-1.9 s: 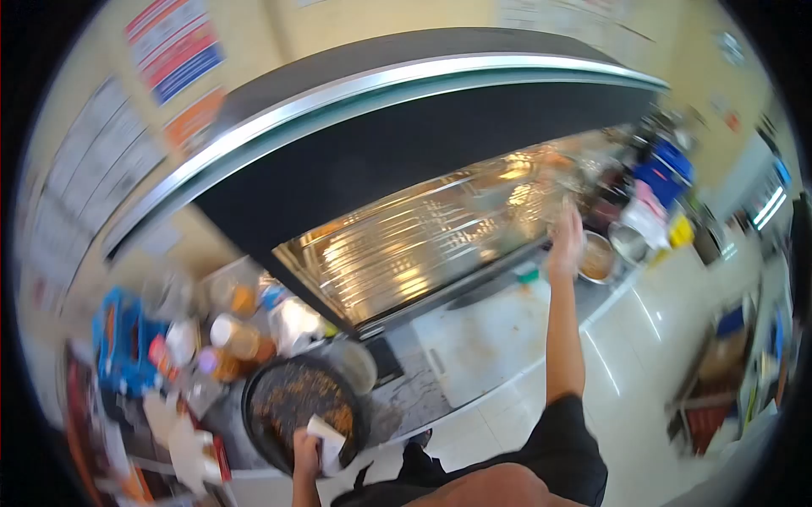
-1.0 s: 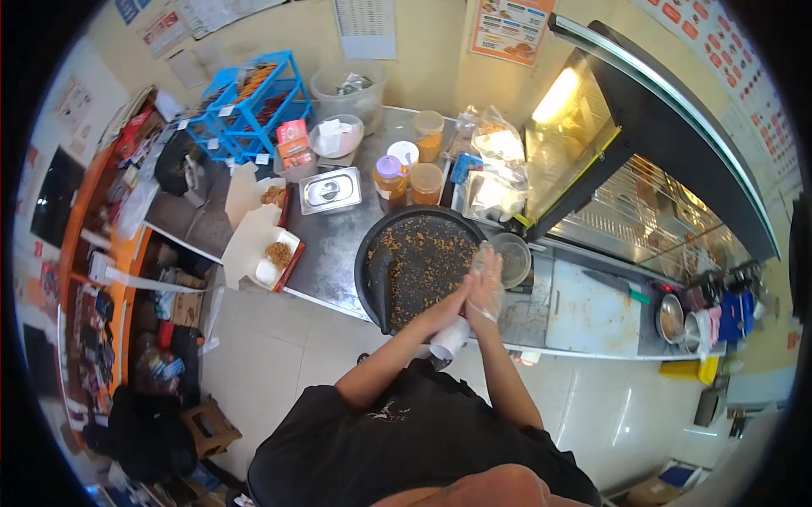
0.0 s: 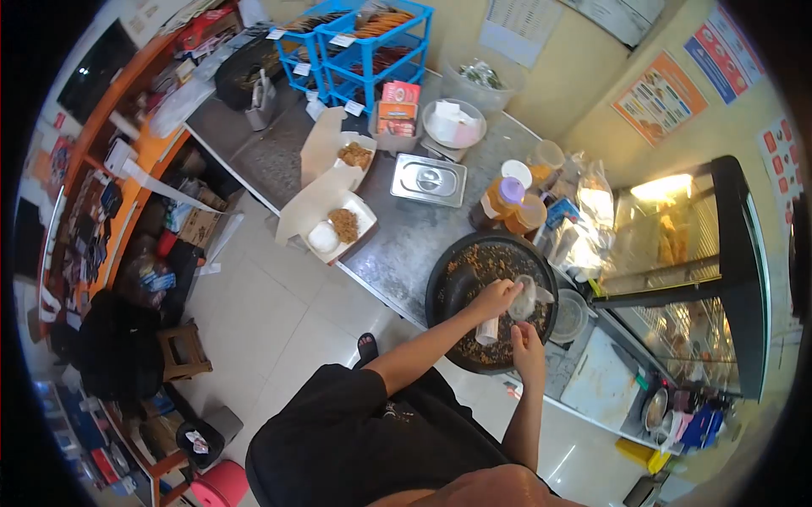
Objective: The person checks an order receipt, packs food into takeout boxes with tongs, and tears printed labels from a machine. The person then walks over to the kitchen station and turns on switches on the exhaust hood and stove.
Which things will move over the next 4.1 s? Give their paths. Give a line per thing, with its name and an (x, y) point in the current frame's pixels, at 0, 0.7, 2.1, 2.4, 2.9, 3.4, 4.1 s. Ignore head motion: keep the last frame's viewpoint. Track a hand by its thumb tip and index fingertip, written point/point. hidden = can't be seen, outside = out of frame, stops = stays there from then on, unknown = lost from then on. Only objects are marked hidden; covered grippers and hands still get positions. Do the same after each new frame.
printed order receipt: (487, 328) (308, 232) (212, 82) (226, 59) (264, 52) (305, 64) (313, 63)
red takeout box with chicken and rice: (334, 226) (334, 226) (334, 226) (326, 212) (334, 199) (328, 171) (328, 171)
left hand: (523, 288)/(515, 289) (313, 239)/(326, 236) (207, 63)/(225, 52) (227, 38)/(248, 27) (268, 26)/(296, 18) (303, 34)/(329, 26) (309, 34)/(332, 24)
right hand: (516, 329)/(518, 324) (319, 212)/(327, 199) (272, 138)/(281, 132) (285, 197)/(311, 187) (318, 211)/(334, 196) (420, 121)/(426, 114) (429, 125)/(428, 122)

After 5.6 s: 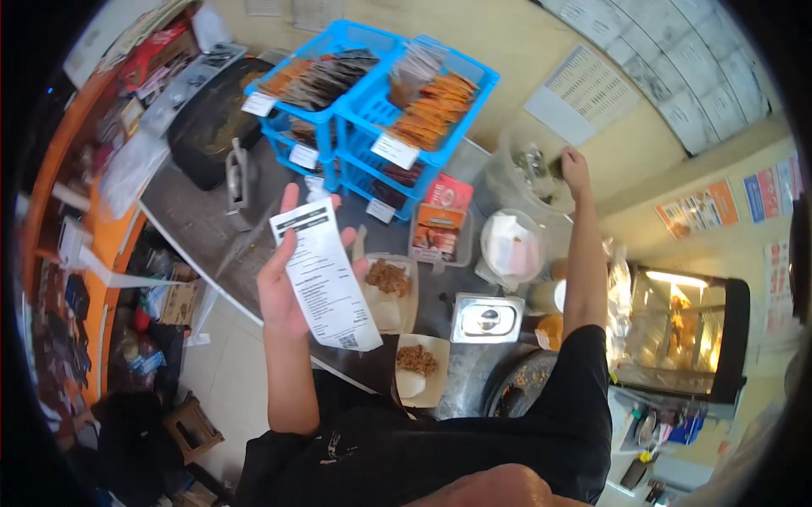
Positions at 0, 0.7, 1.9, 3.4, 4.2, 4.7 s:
printed order receipt: (324, 275) (285, 287) (289, 324) (190, 215) (176, 228) (167, 231)
left hand: (287, 232)/(300, 188) (240, 258)/(246, 209) (251, 293)/(255, 251) (171, 175)/(203, 158) (162, 203)/(184, 184) (152, 208)/(171, 188)
right hand: (563, 151)/(560, 154) (554, 163)/(561, 164) (429, 391)/(430, 382) (302, 248)/(304, 234) (337, 173)/(337, 167) (333, 156)/(338, 151)

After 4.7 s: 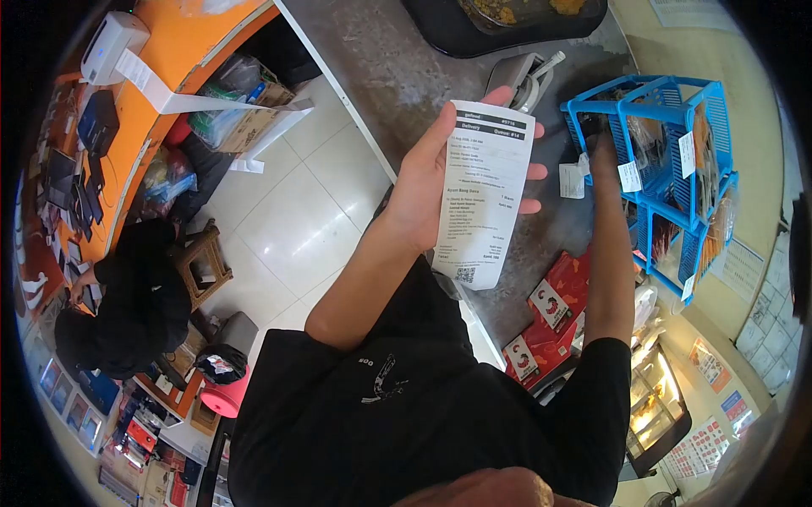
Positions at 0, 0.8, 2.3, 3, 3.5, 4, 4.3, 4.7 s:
printed order receipt: (482, 194) (490, 186) (525, 231) (560, 259) (581, 281) (585, 281) (582, 276) (578, 269)
bunch of clear condiment packets: hidden hidden (613, 259) (614, 348) (593, 334) (595, 318) (596, 321) (608, 339)
left hand: (445, 103)/(508, 94) (450, 86)/(516, 79) (515, 131)/(576, 129) (585, 193)/(609, 197) (611, 229)/(625, 226) (613, 229)/(626, 226) (607, 223)/(622, 220) (604, 216)/(619, 213)
right hand: (597, 135)/(601, 130) (597, 147)/(599, 137) (635, 275)/(637, 271) (619, 361)/(620, 360) (601, 336)/(606, 329) (596, 328)/(603, 314) (599, 327)/(601, 319) (615, 342)/(614, 338)

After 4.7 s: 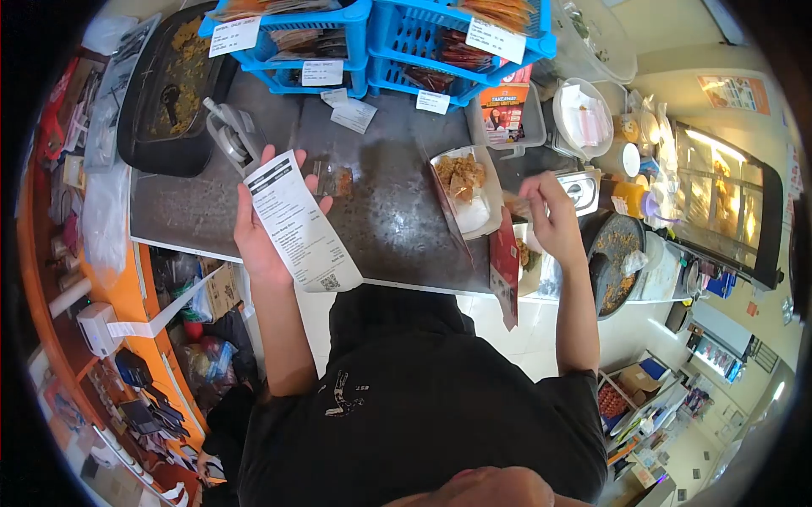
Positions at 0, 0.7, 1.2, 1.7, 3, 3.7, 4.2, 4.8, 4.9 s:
printed order receipt: (298, 224) (316, 229) (338, 228) (313, 242) (322, 247) (323, 246) (269, 236) (257, 226) (249, 226)
bunch of clear condiment packets: (515, 203) (474, 192) (475, 181) (486, 192) (492, 194) (527, 250) (410, 148) (413, 73) (404, 72)
left hand: (240, 186)/(272, 146) (255, 184)/(294, 145) (274, 178)/(319, 137) (250, 202)/(284, 158) (257, 207)/(292, 160) (255, 210)/(288, 163) (215, 225)/(228, 185) (214, 224)/(223, 190) (208, 225)/(216, 190)
right hand: (532, 197)/(525, 193) (489, 198)/(493, 199) (489, 179)/(482, 181) (501, 198)/(500, 195) (497, 202)/(509, 197) (544, 252)/(555, 248) (415, 140)/(406, 136) (428, 66)/(414, 60) (418, 67)/(409, 58)

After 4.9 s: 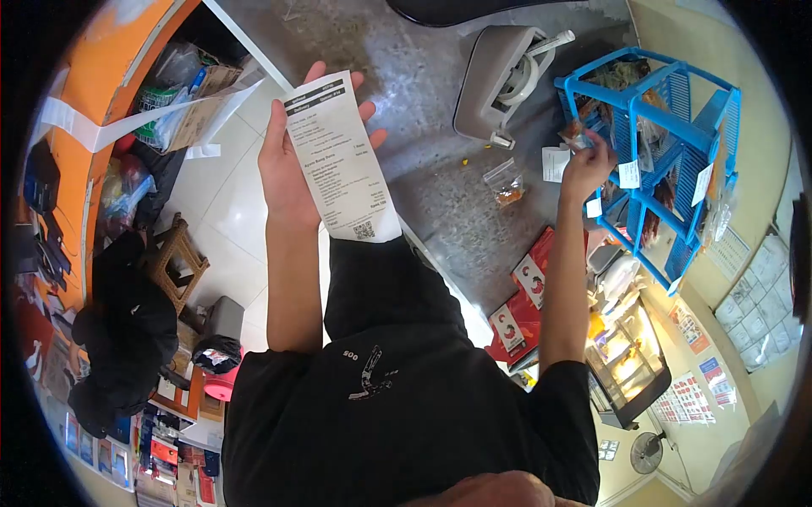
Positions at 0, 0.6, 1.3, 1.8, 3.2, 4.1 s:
printed order receipt: (339, 158) (333, 155) (332, 148) (351, 144) (468, 245) (416, 127)
red takeout box with chicken and rice: (535, 270) (535, 270) (535, 270) (535, 270) (556, 275) (544, 272)
bunch of clear condiment packets: (576, 136) (595, 142) hidden hidden hidden hidden
left hand: (277, 104)/(328, 64) (271, 93)/(326, 55) (267, 82)/(328, 45) (288, 63)/(356, 26) (495, 210)/(494, 218) (439, 97)/(457, 66)
right hand: (590, 147)/(592, 133) (605, 143)/(617, 131) (583, 123)/(585, 121) (529, 199)/(547, 187) (546, 313)/(554, 301) (472, 121)/(496, 108)

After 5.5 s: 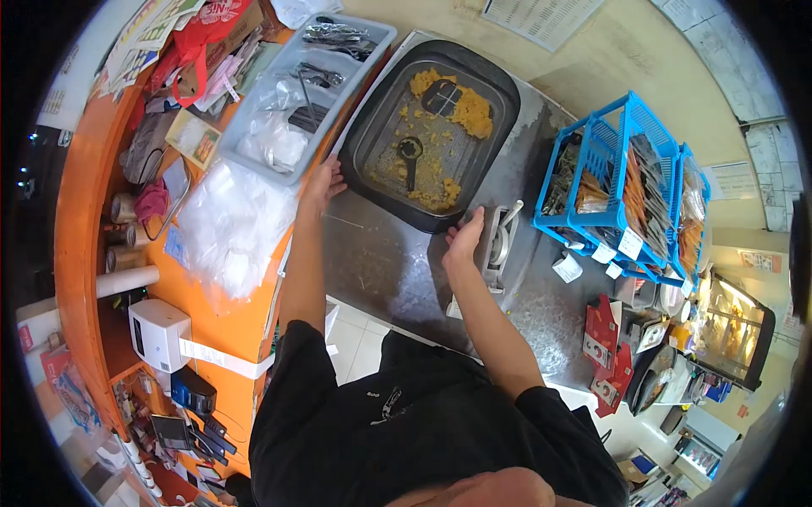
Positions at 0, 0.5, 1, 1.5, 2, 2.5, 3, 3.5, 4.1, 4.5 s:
black mesh food cover: (429, 136) (430, 131) (531, 23) (523, 25) stops
black serving spoon: (410, 160) (410, 160) (410, 160) (431, 129) (478, 118) (465, 130) (401, 162) (432, 191) (427, 183) (473, 180)
left hand: (334, 152)/(340, 162) (329, 136)/(345, 145) outside (362, 154)/(373, 144) (409, 202)/(413, 207) (409, 201)/(414, 206) (409, 202)/(412, 205) (410, 201)/(411, 206) (389, 192)/(410, 204) (367, 238)/(387, 237)
right hand: (481, 210)/(467, 212) (481, 203)/(465, 200) (436, 155)/(438, 157) (443, 149)/(442, 136) (495, 133)/(487, 123) (488, 145)/(474, 137) (434, 167)/(418, 162) (457, 192)/(444, 190) (442, 178)/(434, 180) (492, 191)/(481, 187)

